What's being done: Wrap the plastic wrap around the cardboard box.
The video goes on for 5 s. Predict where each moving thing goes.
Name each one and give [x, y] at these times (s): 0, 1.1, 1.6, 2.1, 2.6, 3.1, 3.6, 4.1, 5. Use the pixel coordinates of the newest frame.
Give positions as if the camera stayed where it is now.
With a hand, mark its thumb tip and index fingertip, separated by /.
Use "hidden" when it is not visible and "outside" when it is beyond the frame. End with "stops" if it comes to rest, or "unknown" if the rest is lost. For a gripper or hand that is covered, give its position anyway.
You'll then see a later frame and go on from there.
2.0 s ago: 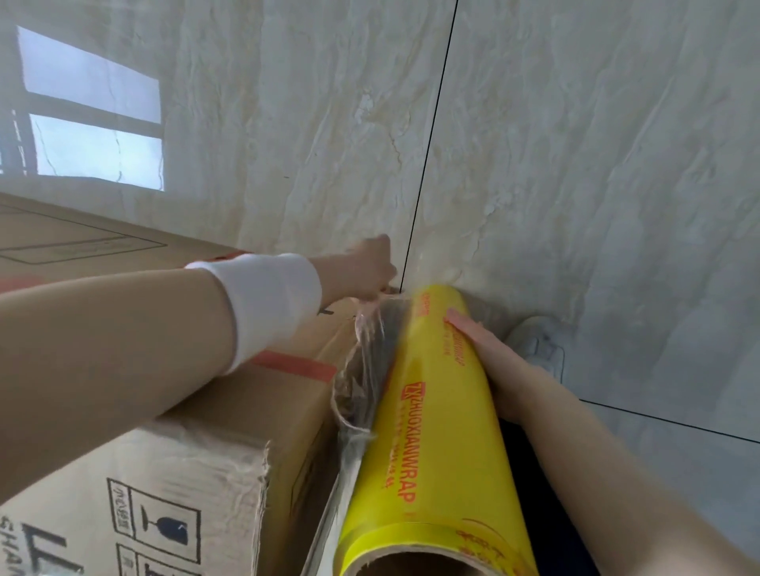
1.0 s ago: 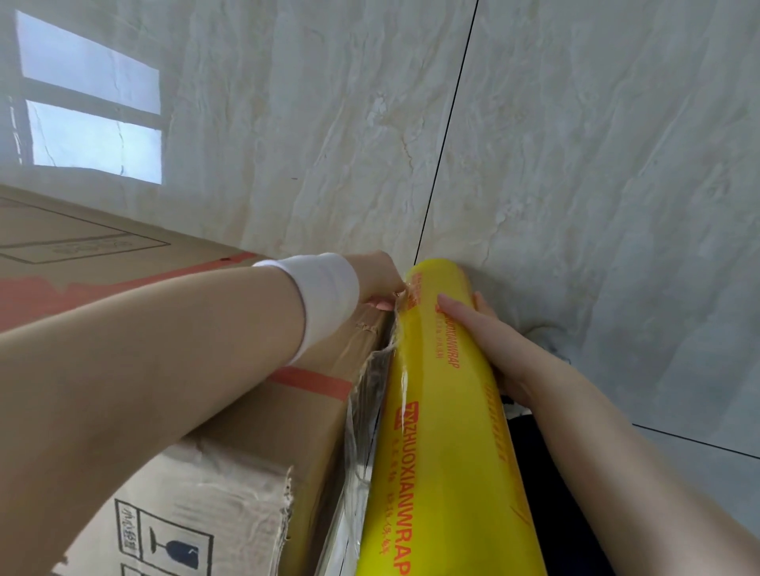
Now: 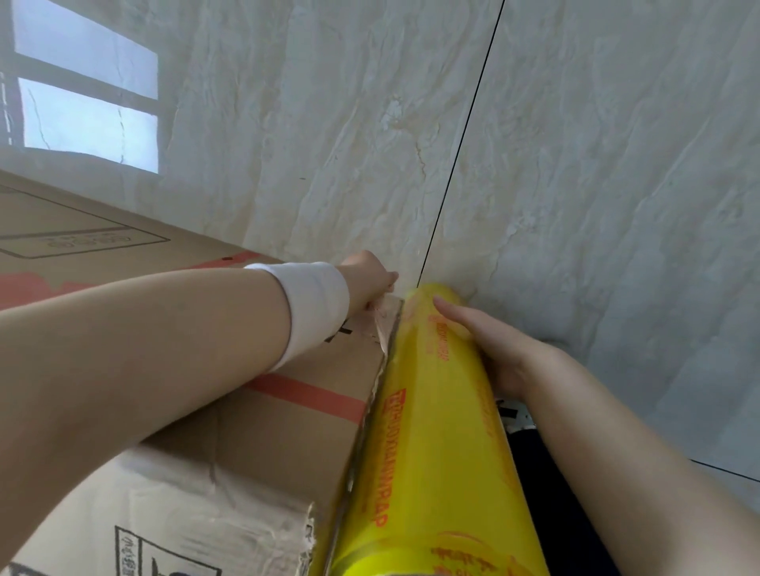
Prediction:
yellow roll of plastic wrap: [437, 439] [490, 458] [460, 445] [451, 397] stops
left hand: [395, 271]/[382, 292] [402, 260]/[401, 269] [392, 266]/[393, 277] [397, 280]/[379, 290] [380, 283]/[371, 291] [376, 289]/[373, 293] [374, 291]/[371, 298] [374, 287]/[373, 291] [353, 291]/[391, 304]
right hand: [416, 301]/[440, 324] [435, 331]/[488, 334] [420, 315]/[451, 271] [378, 305]/[390, 295] [404, 298]/[399, 306] [404, 297]/[394, 302] [385, 303]/[380, 301] [400, 295]/[389, 299] [424, 287]/[429, 273]

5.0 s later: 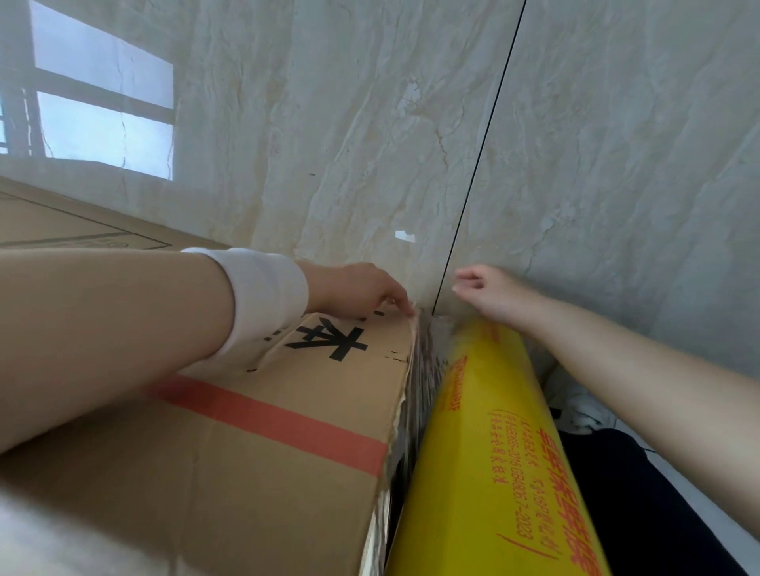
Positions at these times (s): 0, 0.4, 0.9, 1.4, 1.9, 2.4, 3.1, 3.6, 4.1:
yellow roll of plastic wrap: [493, 457] [501, 515] [521, 500] [494, 466] [535, 470] [507, 481] [514, 446] stops
left hand: [368, 295]/[410, 309] [379, 306]/[401, 311] [420, 311]/[391, 304] [393, 256]/[394, 271] [398, 250]/[404, 260] [429, 283]/[415, 304] [419, 258]/[417, 268] [372, 286]/[367, 294] [382, 295]/[373, 304]
right hand: [446, 289]/[451, 274] [488, 353]/[492, 369] [485, 340]/[482, 361] [473, 312]/[497, 331] [475, 311]/[501, 344] [482, 356]/[526, 339] [413, 286]/[440, 306] [419, 286]/[429, 304] [398, 296]/[416, 304]

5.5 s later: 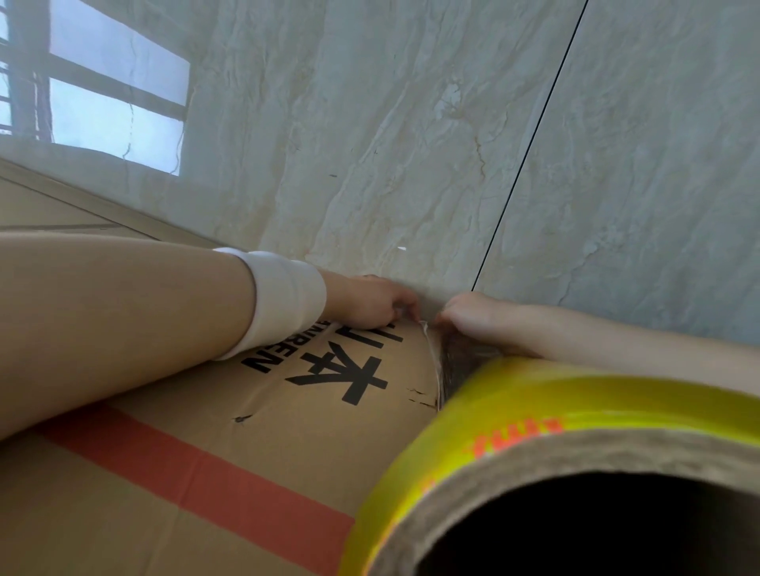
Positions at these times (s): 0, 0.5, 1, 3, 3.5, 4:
yellow roll of plastic wrap: [552, 457] [560, 481] [570, 515] outside outside outside
left hand: [397, 311]/[414, 320] [402, 317]/[415, 317] [391, 309]/[416, 320] [450, 523]/[419, 470] [436, 497]/[433, 496] outside

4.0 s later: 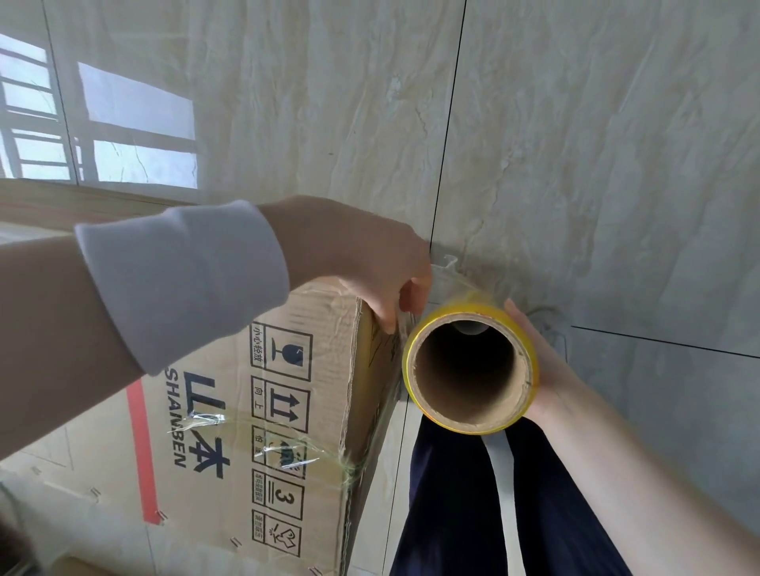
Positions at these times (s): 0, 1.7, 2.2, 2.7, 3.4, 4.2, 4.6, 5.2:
yellow roll of plastic wrap: [470, 363] [479, 421] [493, 408] [485, 363] [480, 390] [457, 462] [460, 491] [442, 534]
right hand: [501, 300]/[464, 315] [497, 441]/[455, 386] [515, 420]/[486, 345] [453, 370]/[429, 336] [477, 472]/[502, 352] [467, 380]/[451, 406] [438, 406]/[438, 420] [438, 462]/[433, 503]

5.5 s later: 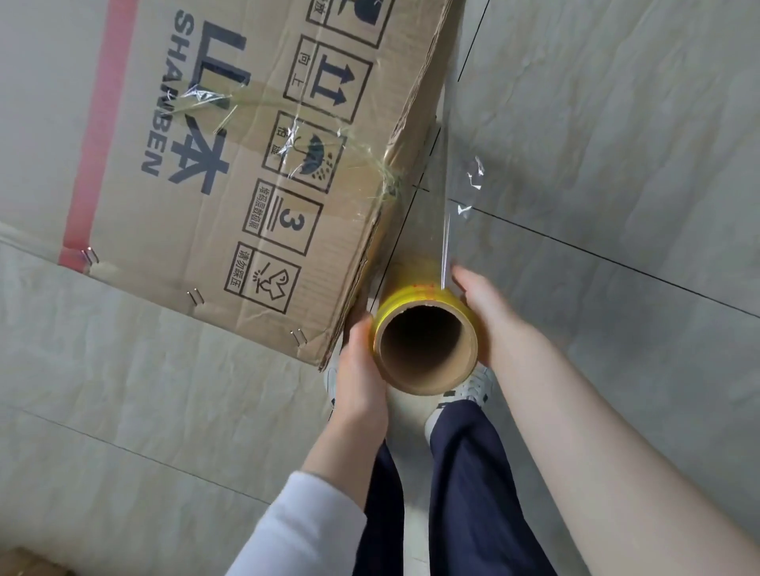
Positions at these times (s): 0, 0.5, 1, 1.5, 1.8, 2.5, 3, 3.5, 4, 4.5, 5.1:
yellow roll of plastic wrap: [425, 336] [413, 371] [408, 388] [338, 440] [351, 429] [283, 450] [268, 447] [196, 450] [157, 460] [102, 428] [27, 393]
left hand: [371, 310]/[408, 308] [362, 351]/[389, 338] [359, 369]/[363, 360] [291, 446]/[320, 440] [325, 412]/[340, 365] [243, 423]/[251, 407] [247, 429]/[270, 404] [182, 441]/[198, 396] [140, 462]/[207, 401] [121, 404]/[153, 372] [20, 358]/[52, 346]
right hand: [442, 264]/[415, 287] [429, 321]/[426, 321] [447, 368]/[439, 346] [322, 408]/[350, 402] [352, 390]/[371, 355] [281, 428]/[306, 392] [300, 456]/[314, 434] [201, 449]/[238, 419] [190, 459]/[179, 452] [106, 443]/[185, 398] [36, 376]/[73, 366]

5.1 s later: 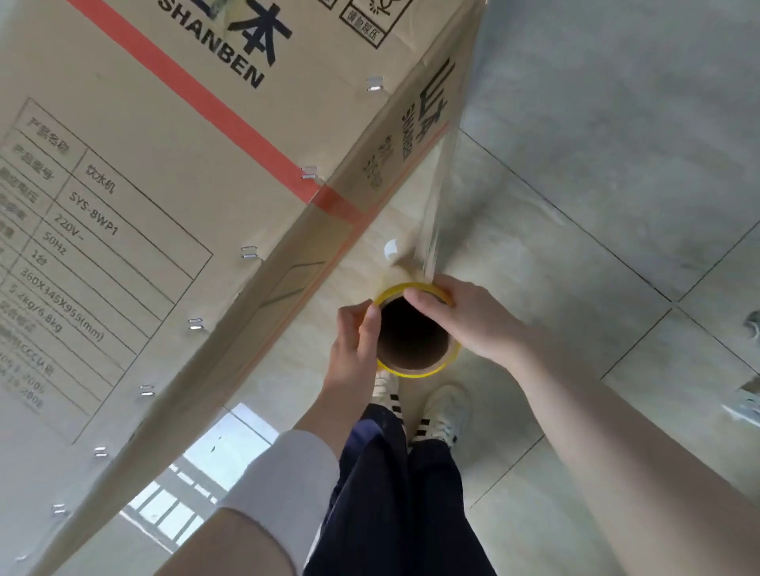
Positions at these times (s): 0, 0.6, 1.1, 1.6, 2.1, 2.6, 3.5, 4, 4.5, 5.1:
yellow roll of plastic wrap: [414, 327] [375, 330] [345, 376] [291, 421] [284, 426] [243, 484] [202, 534] [196, 534] [150, 559] outside
left hand: [378, 298]/[381, 303] [352, 299]/[352, 283] [331, 331]/[346, 317] [259, 411]/[274, 396] [278, 398]/[306, 382] [208, 464]/[229, 445] [164, 525]/[187, 510] [175, 514]/[203, 490] [114, 528]/[146, 479] outside/[109, 566]
right hand: [400, 287]/[405, 293] [401, 312]/[387, 317] [346, 346]/[360, 331] [301, 386]/[299, 398] [293, 432]/[330, 388] [227, 447]/[245, 465] [174, 513]/[216, 478] [215, 530]/[214, 509] [131, 554]/[174, 515] outside/[126, 565]

